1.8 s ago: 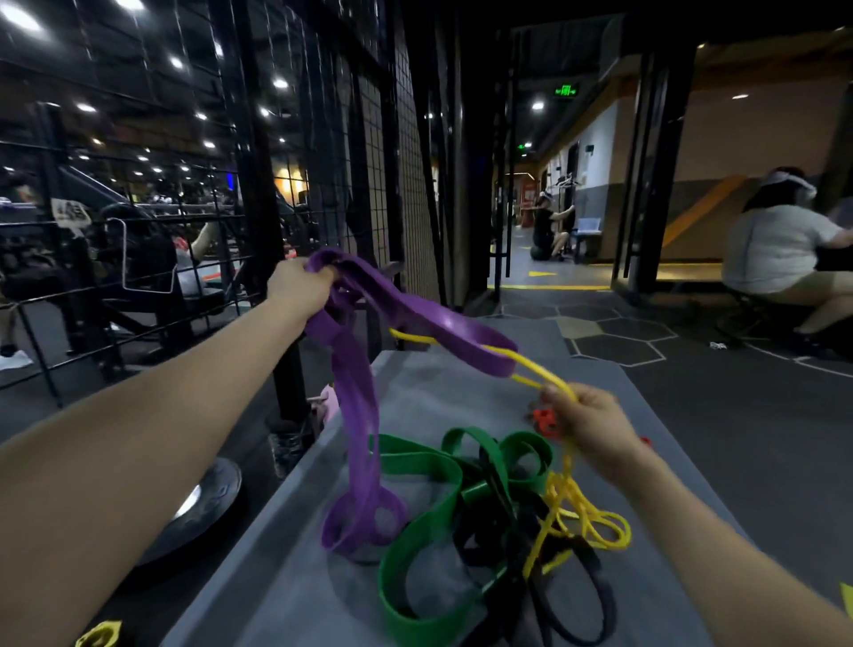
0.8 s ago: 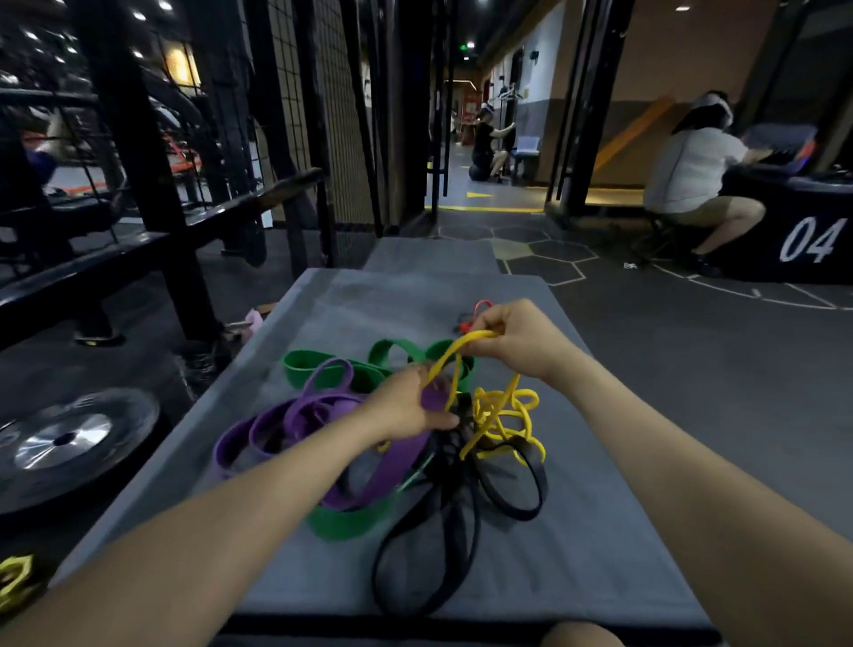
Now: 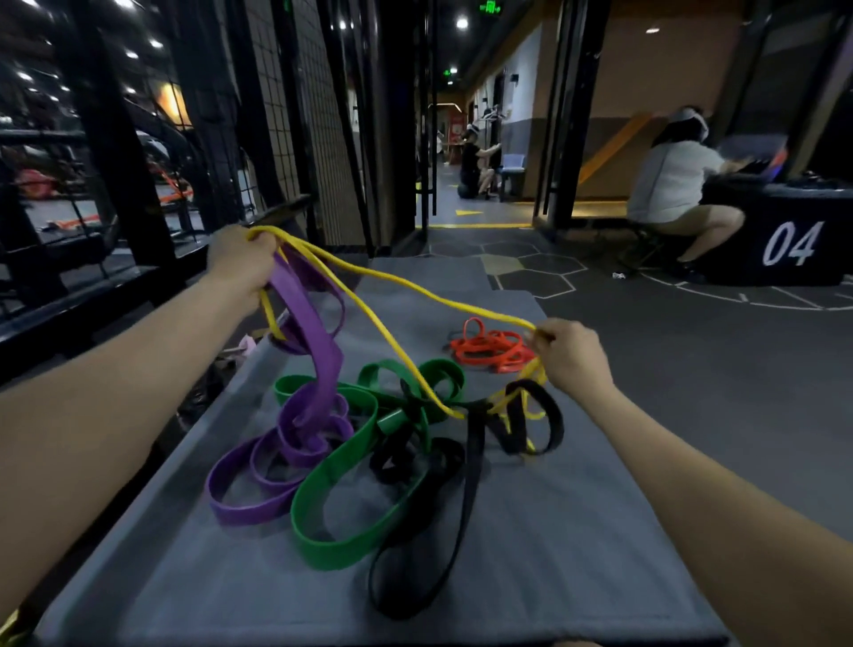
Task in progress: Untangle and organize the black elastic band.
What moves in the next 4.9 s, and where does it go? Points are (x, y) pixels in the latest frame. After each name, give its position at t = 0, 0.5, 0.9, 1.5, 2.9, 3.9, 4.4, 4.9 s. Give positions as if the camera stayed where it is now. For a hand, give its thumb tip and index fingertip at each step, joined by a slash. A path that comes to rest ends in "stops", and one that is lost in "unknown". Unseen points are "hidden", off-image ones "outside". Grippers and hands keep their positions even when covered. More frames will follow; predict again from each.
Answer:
purple elastic band: (304, 407) (311, 420) (293, 451) (276, 502) (287, 509) (296, 493) (298, 491) (274, 512)
thin yellow elastic band: (426, 360) (463, 332) (439, 441) (413, 531) (487, 516) (462, 425) (460, 460) (435, 484)
black elastic band: (446, 474) (446, 474) (446, 474) (418, 585) (414, 583) (426, 392) (474, 399) (425, 474)
left hand: (267, 241)/(271, 251) (314, 270)/(309, 285) (341, 371)/(322, 371) (311, 495)/(315, 475) (376, 497)/(379, 477) (350, 477)/(362, 466) (284, 495)/(296, 495) (324, 535)/(338, 525)
right hand: (530, 332)/(538, 352) (581, 247)/(591, 270) (547, 463)/(556, 473) (466, 498)/(465, 499) (408, 619)/(423, 583) (466, 295)/(465, 297) (524, 370)/(527, 369) (422, 403)/(446, 403)

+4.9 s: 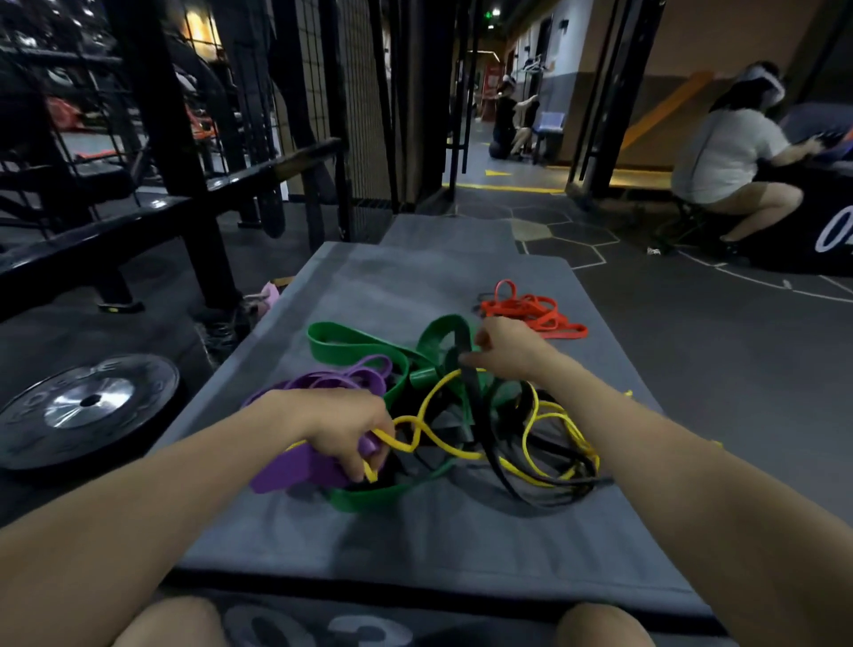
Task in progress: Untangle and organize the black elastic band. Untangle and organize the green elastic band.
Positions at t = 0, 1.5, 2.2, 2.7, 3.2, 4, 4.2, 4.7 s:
purple elastic band: (304, 451) (322, 422) stops
thin yellow elastic band: (467, 440) (486, 465) stops
black elastic band: (507, 427) (531, 367) (530, 402) (488, 389) (402, 367) (496, 375) (492, 390) (396, 365)
wide green elastic band: (407, 380) (407, 380) (407, 380) (407, 380) (424, 354) (459, 301) (457, 338) (433, 344)
left hand: (358, 478)/(371, 470) (406, 155)/(401, 161) (409, 256)/(377, 220) (403, 250)/(371, 259) (361, 280)/(349, 284) (370, 243)/(371, 252) (364, 263)/(356, 270) (358, 301)/(331, 296)
right hand: (461, 357)/(487, 360) (574, 264)/(567, 276) (599, 352)/(589, 353) (477, 293)/(485, 318) (431, 330)/(429, 329) (505, 220)/(513, 234) (512, 283)/(520, 283) (413, 325)/(439, 336)

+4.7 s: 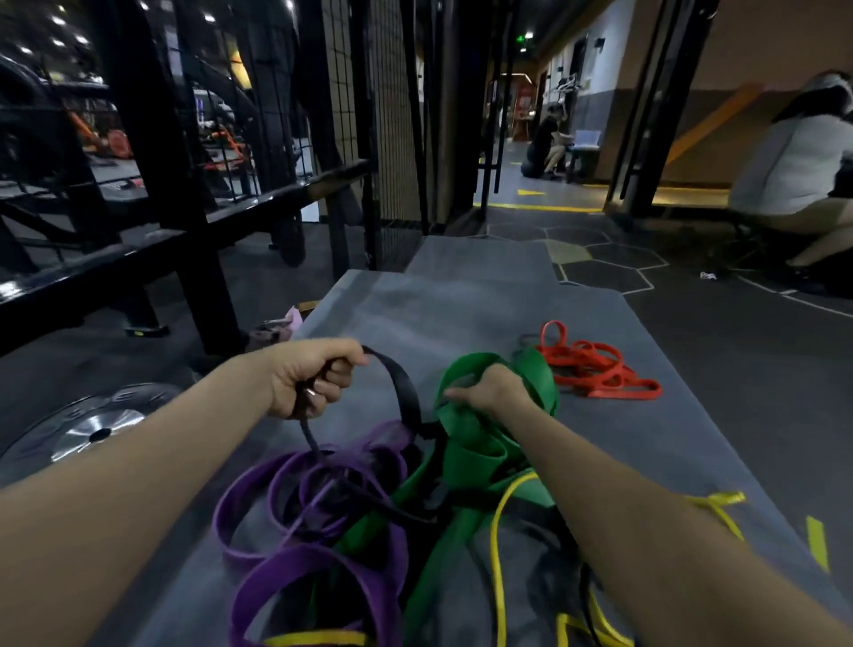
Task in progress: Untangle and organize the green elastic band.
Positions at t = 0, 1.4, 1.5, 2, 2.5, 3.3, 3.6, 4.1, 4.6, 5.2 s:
black elastic band: (420, 487) (637, 537) (641, 535) (674, 553) (617, 514) (609, 556) stops
wide green elastic band: (473, 440) (563, 487) (564, 484) (574, 486) (505, 261) (495, 344) (494, 336) (498, 331) (495, 411) (514, 432)
left hand: (372, 369)/(337, 363) (541, 307)/(543, 282) (561, 328)/(551, 309) (515, 362)/(502, 323) (397, 30)/(380, 34) (425, 145)/(424, 155) (400, 215)/(386, 236) (426, 225)/(429, 259) (485, 387)/(460, 396) (458, 443)/(459, 405)
right hand: (443, 389)/(475, 401) (509, 345)/(494, 313) (520, 333)/(497, 329) (633, 279)/(588, 304) (627, 381)/(634, 396) (507, 361)/(527, 358) (585, 285)/(636, 307) (573, 280)/(607, 300) (487, 409)/(509, 413) (510, 414)/(531, 412)

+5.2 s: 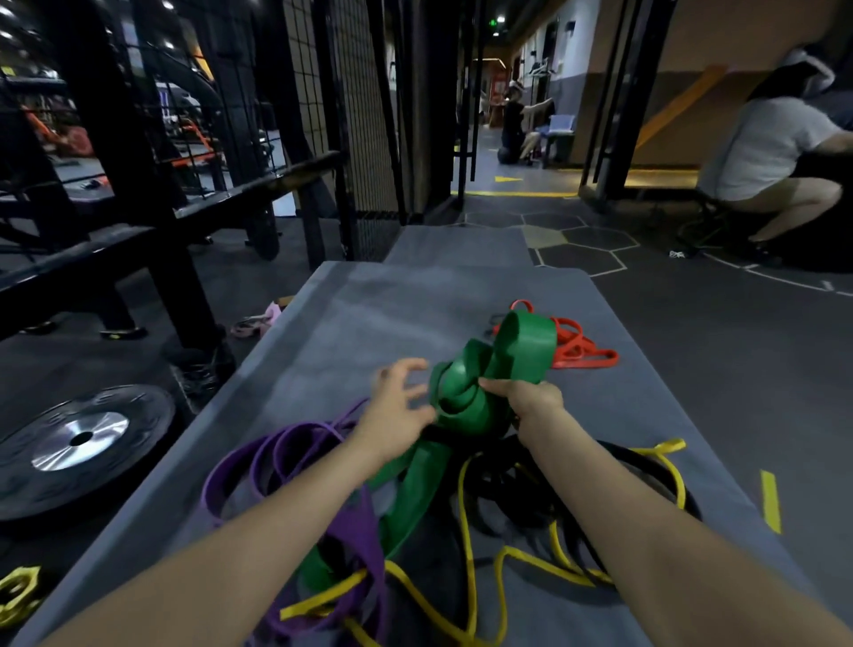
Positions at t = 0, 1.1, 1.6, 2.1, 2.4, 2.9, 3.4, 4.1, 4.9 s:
purple elastic band: (313, 494) (313, 494) (313, 494) (313, 494) (313, 494) (313, 494) (313, 494) (235, 496) (230, 541)
black elastic band: (533, 494) (565, 465) (559, 489) (610, 503) (582, 486) (489, 548) stops
wide green elastic band: (464, 394) (496, 395) (449, 454) (463, 459) (419, 428) (343, 433) (368, 436) (312, 402) (298, 437)
left hand: (424, 413)/(424, 380) (448, 305)/(458, 281) (489, 385)/(459, 389) (470, 409)/(432, 395) (406, 350)/(366, 341) (365, 364)/(306, 364) (322, 350)/(321, 367) (246, 403)/(264, 380) (298, 441)/(294, 381)
right hand: (470, 384)/(492, 382) (494, 387)/(512, 355) (479, 429)/(479, 385) (530, 354)/(524, 377) (576, 367)/(574, 368) (422, 478)/(444, 360) (437, 368)/(430, 341) (367, 350)/(397, 351) (361, 461)/(385, 440)

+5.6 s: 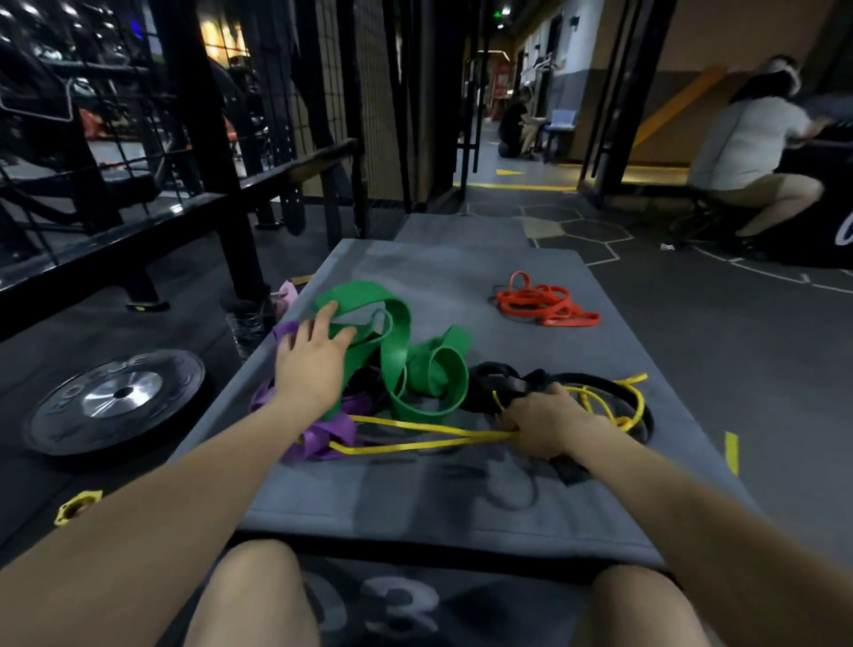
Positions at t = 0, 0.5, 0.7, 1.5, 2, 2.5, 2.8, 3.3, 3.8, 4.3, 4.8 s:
purple elastic band: (317, 427) (294, 400) stops
thin yellow elastic band: (493, 430) (513, 451) (520, 436) (522, 439) (522, 439) (522, 439) (522, 439) (516, 435) (516, 431) (502, 379) (474, 385)
black elastic band: (553, 407) (563, 405) (555, 400) (546, 404) (552, 406) (554, 420) (557, 414) (549, 410) (555, 426) (591, 393) (578, 424)
wide green elastic band: (393, 354) (441, 367) (422, 349) (403, 343) (404, 379) stops
left hand: (331, 362)/(353, 321) (481, 428)/(488, 414) (436, 395)/(448, 376) (425, 355)/(427, 355) (474, 384)/(470, 384) (543, 435)/(523, 410) (522, 438)/(519, 390) (511, 430)/(492, 440) (523, 440)/(515, 447) (469, 355)/(474, 352) (418, 332)/(424, 328)
right hand: (510, 434)/(506, 428) (527, 444)/(519, 432) (531, 446)/(520, 419) (535, 429)/(522, 417) (523, 434)/(518, 417) (569, 429)/(573, 400) (610, 413)/(608, 397) (619, 405)/(621, 399) (557, 407)/(553, 385) (634, 365)/(633, 361) (606, 409)/(643, 397)

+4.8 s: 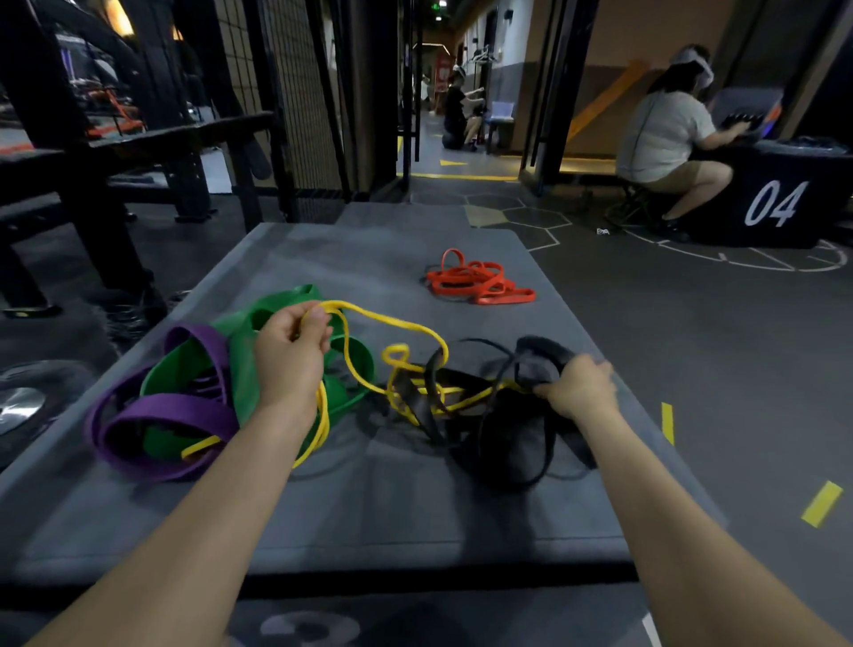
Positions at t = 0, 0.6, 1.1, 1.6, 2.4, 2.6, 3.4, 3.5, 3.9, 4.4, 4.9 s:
thin yellow elastic band: (373, 367) (347, 354) (344, 392) (385, 363) (360, 373) (359, 383) (365, 348) (361, 351) (407, 365) (388, 358) (387, 357)
black elastic band: (513, 407) (517, 401) (524, 399) (486, 399) (489, 416) (480, 415) (504, 401) (509, 403) (519, 415) (518, 402) (494, 411)
left hand: (315, 309)/(322, 304) (303, 293)/(301, 291) (408, 364)/(408, 329) (377, 285)/(389, 298) (315, 297)/(327, 311) (318, 303)/(334, 314) (269, 314)/(291, 328) (258, 317)/(284, 332) (380, 344)/(354, 308) (379, 300)/(374, 318) (365, 299)/(398, 322)
right hand: (541, 388)/(580, 371) (415, 363)/(433, 356) (421, 363)/(408, 358) (418, 392)/(431, 381) (550, 372)/(542, 350) (516, 378)/(524, 353) (546, 329)/(532, 320) (574, 331)/(550, 328) (564, 360)/(560, 379) (611, 363)/(602, 353) (562, 366)/(549, 342)

